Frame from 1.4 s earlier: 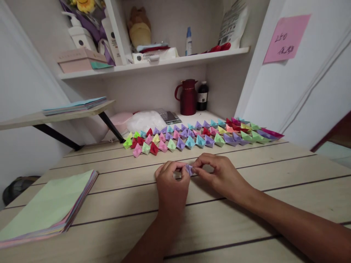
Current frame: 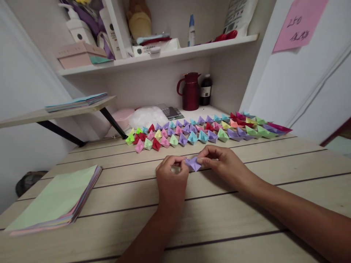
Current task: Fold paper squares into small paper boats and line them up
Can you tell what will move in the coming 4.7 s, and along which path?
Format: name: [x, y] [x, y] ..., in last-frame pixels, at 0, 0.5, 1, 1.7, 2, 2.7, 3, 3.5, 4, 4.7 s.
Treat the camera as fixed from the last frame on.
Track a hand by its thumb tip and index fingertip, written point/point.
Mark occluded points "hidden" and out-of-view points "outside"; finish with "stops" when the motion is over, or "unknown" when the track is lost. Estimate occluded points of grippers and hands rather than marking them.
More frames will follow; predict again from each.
purple paper boat: [193, 164] [194, 160] [195, 167] [196, 166] [194, 168] [193, 169] [191, 170] [189, 170] stops
left hand: [183, 163]/[187, 161] [194, 168]/[192, 155] [187, 167]/[190, 165] [192, 165]/[192, 167] [188, 167]/[190, 166] [188, 168]/[192, 169] [187, 170]/[191, 169] stops
right hand: [198, 159]/[200, 163] [200, 157]/[200, 161] [198, 161]/[198, 165] [198, 162]/[198, 164] [198, 163]/[198, 166] [198, 164]/[194, 162] [199, 165]/[193, 160] [196, 173]/[196, 172] [194, 168]/[197, 171] [196, 172]/[198, 173]

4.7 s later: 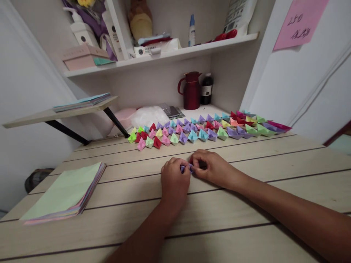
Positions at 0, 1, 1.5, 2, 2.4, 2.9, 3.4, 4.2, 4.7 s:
purple paper boat: [188, 168] [189, 170] [189, 169] [191, 171] [192, 170] [193, 168] [192, 168] [193, 165] [191, 161]
left hand: [186, 167]/[189, 168] [189, 174]/[191, 169] [188, 174]/[187, 163] [194, 177]/[191, 168] [194, 179]/[191, 161] [193, 176]/[192, 168] [188, 167]/[189, 168] [187, 166]/[188, 166] [185, 165]/[185, 159]
right hand: [195, 168]/[197, 170] [196, 169]/[192, 167] [196, 170]/[190, 167] [198, 171]/[192, 169] [198, 170]/[193, 169] [198, 167]/[194, 167] [197, 167]/[193, 167] [194, 158]/[193, 168] [195, 163]/[194, 163]

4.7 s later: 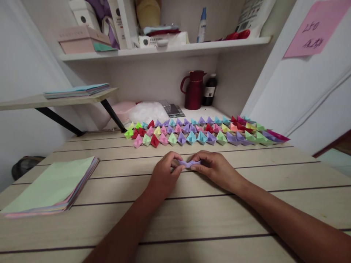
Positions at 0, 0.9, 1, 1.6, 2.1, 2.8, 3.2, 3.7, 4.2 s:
purple paper boat: [188, 164] [185, 165] [186, 164] [190, 159] [186, 158] [186, 163] [185, 161] [186, 162] [184, 157]
left hand: [182, 167]/[182, 161] [184, 168]/[188, 168] [185, 168]/[188, 169] [186, 162]/[188, 171] [180, 160]/[173, 150] [188, 171]/[181, 155] [186, 162]/[183, 159] [188, 165]/[186, 163] [184, 159]/[182, 159]
right hand: [192, 167]/[191, 167] [191, 167]/[191, 167] [190, 168]/[190, 168] [192, 161]/[193, 152] [194, 159]/[193, 148] [189, 163]/[188, 156] [190, 163]/[187, 155] [192, 165]/[187, 152] [190, 161]/[190, 154]

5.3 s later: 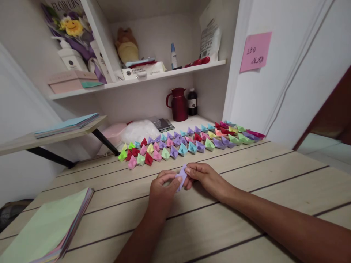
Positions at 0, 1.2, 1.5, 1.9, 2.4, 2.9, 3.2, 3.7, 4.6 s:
purple paper boat: [182, 177] [180, 177] [179, 175] [178, 175] [177, 174] [185, 184] [185, 183] [185, 184] [179, 182]
left hand: [181, 178]/[181, 180] [181, 175]/[181, 182] [181, 175]/[182, 182] [182, 174]/[182, 183] [181, 176]/[178, 179] [181, 188]/[184, 179] [181, 188]/[184, 179] [181, 189]/[183, 177] [180, 192]/[180, 173]
right hand: [184, 170]/[185, 181] [179, 181]/[182, 193] [177, 187]/[181, 191] [178, 185]/[183, 190] [185, 175]/[183, 172] [189, 175]/[185, 172] [189, 178]/[185, 176] [187, 195]/[184, 184] [184, 181]/[183, 185]

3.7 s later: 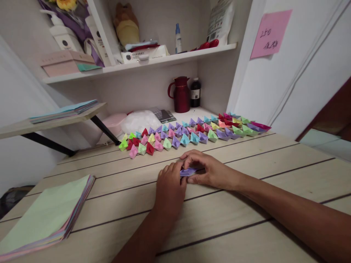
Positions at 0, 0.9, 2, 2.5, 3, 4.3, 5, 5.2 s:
purple paper boat: [188, 172] [181, 170] [194, 174] [196, 175] [198, 176] [198, 173] stops
left hand: [183, 177]/[185, 166] [182, 180]/[182, 161] [189, 183]/[196, 182] [191, 183]/[197, 182] [191, 182]/[196, 182] [193, 182]/[196, 183] stops
right hand: [189, 182]/[187, 172] [186, 169]/[185, 173] [200, 173]/[196, 174] [199, 172]/[195, 174] [199, 173]/[197, 176] [201, 163]/[205, 167] [199, 165]/[202, 167] [199, 165]/[202, 167]

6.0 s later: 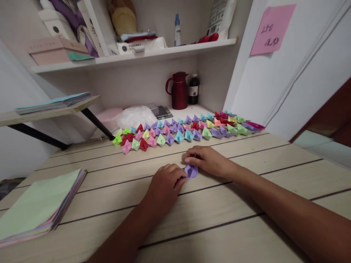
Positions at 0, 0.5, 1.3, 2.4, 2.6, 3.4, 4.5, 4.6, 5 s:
purple paper boat: [191, 171] [190, 170] [191, 170] [184, 164] [183, 163] [180, 168] [172, 165] stops
left hand: [185, 180]/[189, 181] [182, 183]/[186, 171] [187, 181]/[188, 182] [182, 175]/[182, 178] [178, 176]/[180, 168] [179, 179]/[179, 180] [175, 177]/[175, 177] stops
right hand: [186, 161]/[187, 163] [191, 146]/[190, 153] [189, 161]/[185, 160] [190, 151]/[190, 159] [189, 154]/[189, 159] [187, 155]/[190, 162] [183, 173]/[179, 168] [183, 173]/[178, 167] [180, 175]/[179, 174]

